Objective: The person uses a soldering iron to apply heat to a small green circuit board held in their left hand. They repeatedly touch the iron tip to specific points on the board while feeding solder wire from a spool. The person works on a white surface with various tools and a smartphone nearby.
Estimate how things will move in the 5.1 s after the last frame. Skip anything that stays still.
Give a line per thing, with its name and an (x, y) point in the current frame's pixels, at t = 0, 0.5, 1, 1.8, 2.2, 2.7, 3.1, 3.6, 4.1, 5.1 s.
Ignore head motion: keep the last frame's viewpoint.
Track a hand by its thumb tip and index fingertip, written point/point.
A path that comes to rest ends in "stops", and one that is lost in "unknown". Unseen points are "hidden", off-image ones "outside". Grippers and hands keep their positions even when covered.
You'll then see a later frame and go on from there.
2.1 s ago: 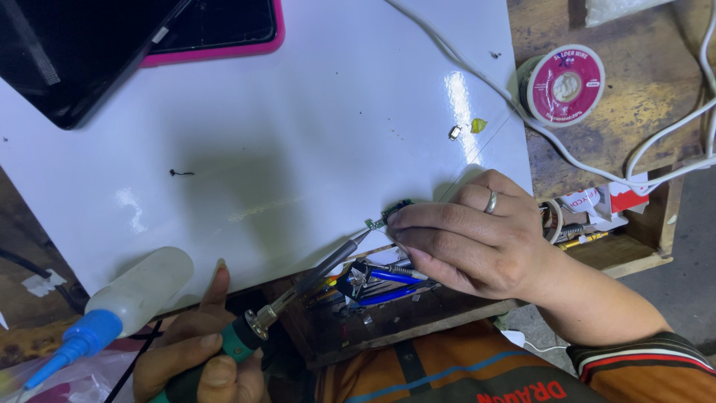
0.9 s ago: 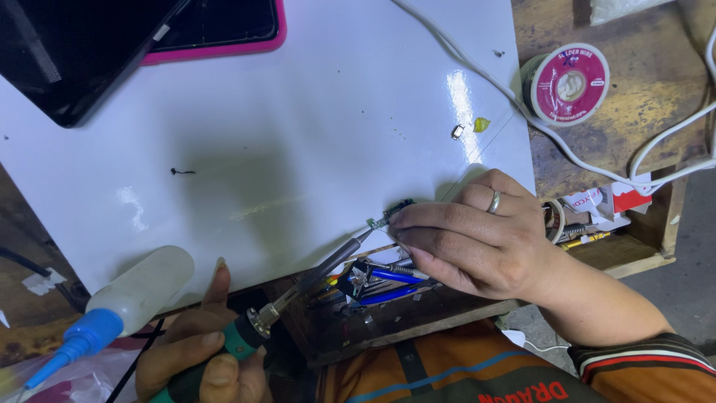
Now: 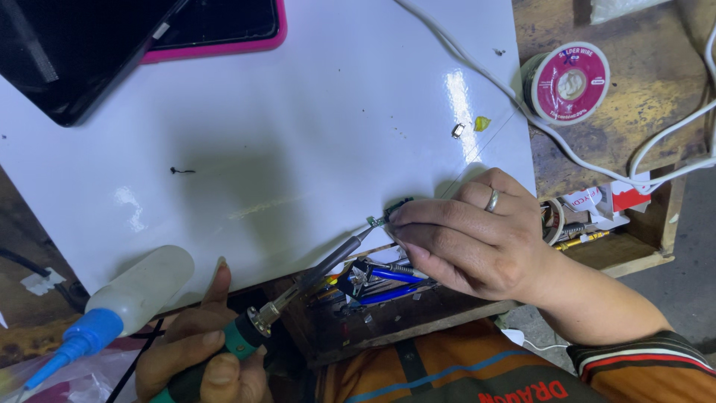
green-handled soldering iron: (256, 324) (260, 321) (260, 322) (254, 325) (253, 322) (257, 320) (260, 318) (256, 318) (247, 333) (278, 379)
small green circuit board: (389, 213) (390, 212) (390, 211) (389, 210) (387, 209) (388, 209) (387, 209) (387, 204) (415, 239) (510, 373)
left hand: (220, 353)/(203, 335) (228, 349)/(214, 337) (226, 348)/(212, 338) (215, 356)/(198, 338) (218, 356)/(204, 339) (220, 352)/(203, 334) (225, 350)/(211, 334) (221, 351)/(203, 332) (199, 335)/(195, 320) outside
right hand: (405, 235)/(404, 230) (406, 233)/(405, 230) (406, 234)/(403, 229) (405, 232)/(400, 227) (407, 234)/(402, 226) (406, 235)/(405, 226) (408, 233)/(403, 225) (407, 230)/(404, 223) (422, 265)/(422, 254) (468, 252)/(478, 248)

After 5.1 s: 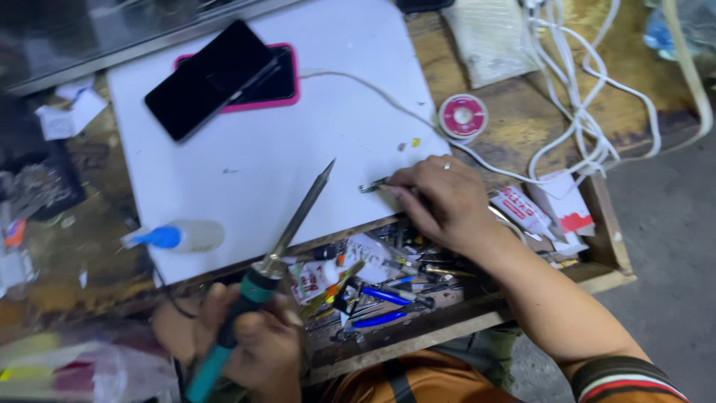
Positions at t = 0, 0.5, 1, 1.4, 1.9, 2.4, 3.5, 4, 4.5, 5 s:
green-handled soldering iron: (266, 272) (446, 301) (488, 303) (310, 211) (292, 227) (276, 206) (322, 181) (311, 186) (292, 187) (257, 200)
small green circuit board: (375, 185) (384, 213) (384, 213) (394, 188) (373, 192) (378, 185) (380, 188) (367, 197) stops
solder wire spool with pink label: (462, 116) (462, 116) (462, 116) (462, 116) (462, 116) (462, 116) (462, 116) (459, 114) (477, 111) (495, 145)
left hand: (246, 327)/(223, 297) outside/(444, 379) outside/(429, 391) (329, 277)/(318, 243) (300, 277)/(291, 248) (295, 256)/(282, 229) (377, 212)/(371, 209) (372, 215)/(363, 213) (356, 216)/(345, 216) (326, 224)/(312, 224)
right hand: (395, 192)/(399, 185) (438, 192)/(437, 182) (451, 179)/(453, 177) (416, 200)/(421, 181) (394, 206)/(382, 178) (395, 199)/(380, 175) (402, 214)/(403, 204) (449, 140)/(489, 90) (475, 141)/(504, 91) (517, 187)/(503, 149)

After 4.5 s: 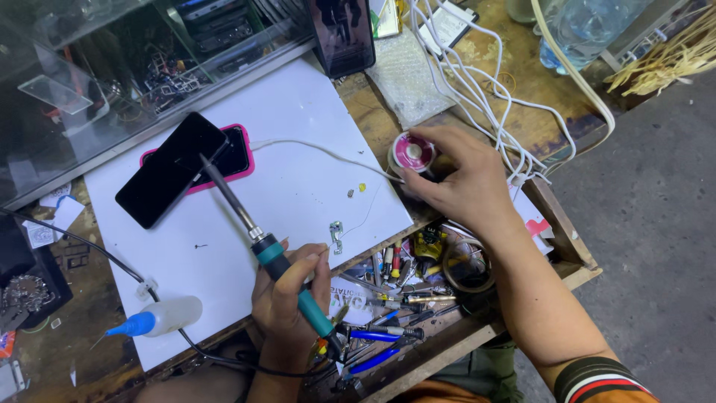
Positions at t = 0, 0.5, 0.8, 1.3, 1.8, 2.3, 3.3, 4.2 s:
green-handled soldering iron: (264, 244) (238, 262) (279, 270) (273, 264) (236, 310) (231, 347) (231, 361) (249, 371)
solder wire spool with pink label: (413, 152) (434, 175) stops
left hand: (326, 257)/(311, 257) (302, 272)/(286, 270) (334, 284)/(321, 282) (327, 282)/(313, 272) (263, 354)/(257, 338) (205, 379)/(201, 362) (226, 363)/(189, 364) (222, 398)/(211, 375)
right hand: (405, 173)/(412, 132) (451, 201)/(428, 174) (375, 269)/(362, 237) (356, 278)/(346, 268) (359, 263)/(358, 256) (356, 262)/(360, 254) (348, 261)/(354, 258) (341, 254)/(347, 252)

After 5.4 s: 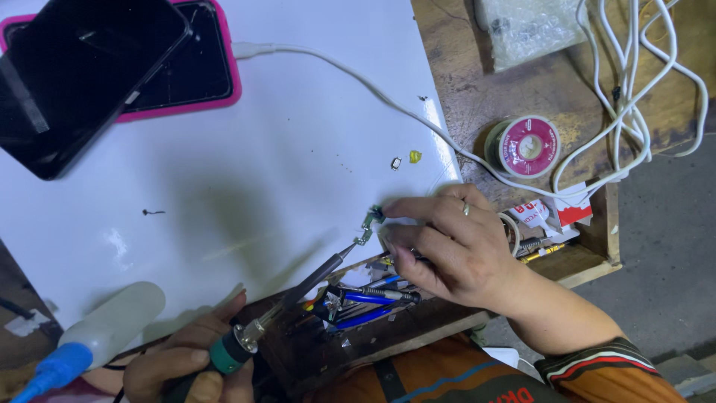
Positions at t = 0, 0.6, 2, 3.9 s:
green-handled soldering iron: (241, 341) (229, 344) (239, 318) (258, 343)
small green circuit board: (370, 224) (364, 221) (404, 207) (373, 240)
left hand: (219, 353)/(188, 351) (217, 352)/(182, 355) (203, 336)/(190, 329) (239, 321)/(208, 309)
right hand: (394, 246)/(394, 234) (384, 250)/(387, 243) (425, 259)/(427, 250) (402, 271)/(410, 269)

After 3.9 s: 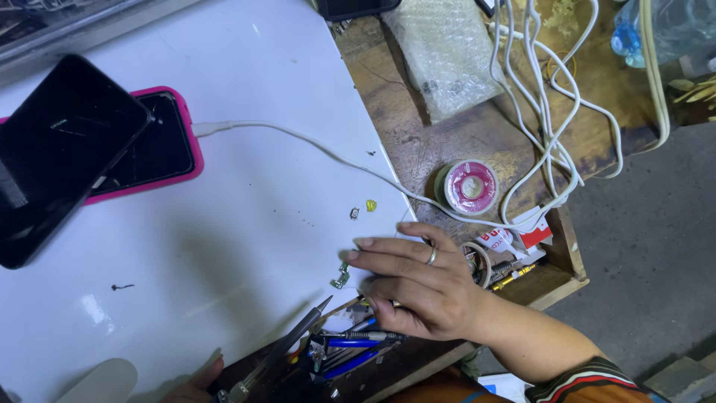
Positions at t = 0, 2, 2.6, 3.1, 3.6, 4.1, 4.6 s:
small green circuit board: (342, 272) (343, 269) (343, 270) (337, 262) (337, 259) stops
left hand: (216, 371)/(183, 363) (216, 373)/(184, 369) (216, 377)/(184, 371) outside outside outside/(173, 401) outside
right hand: (371, 299)/(379, 296) (371, 300)/(380, 294) (371, 299)/(378, 295) (365, 288)/(369, 282) (366, 290)/(373, 285) (366, 292)/(368, 284) (362, 290)/(363, 282)

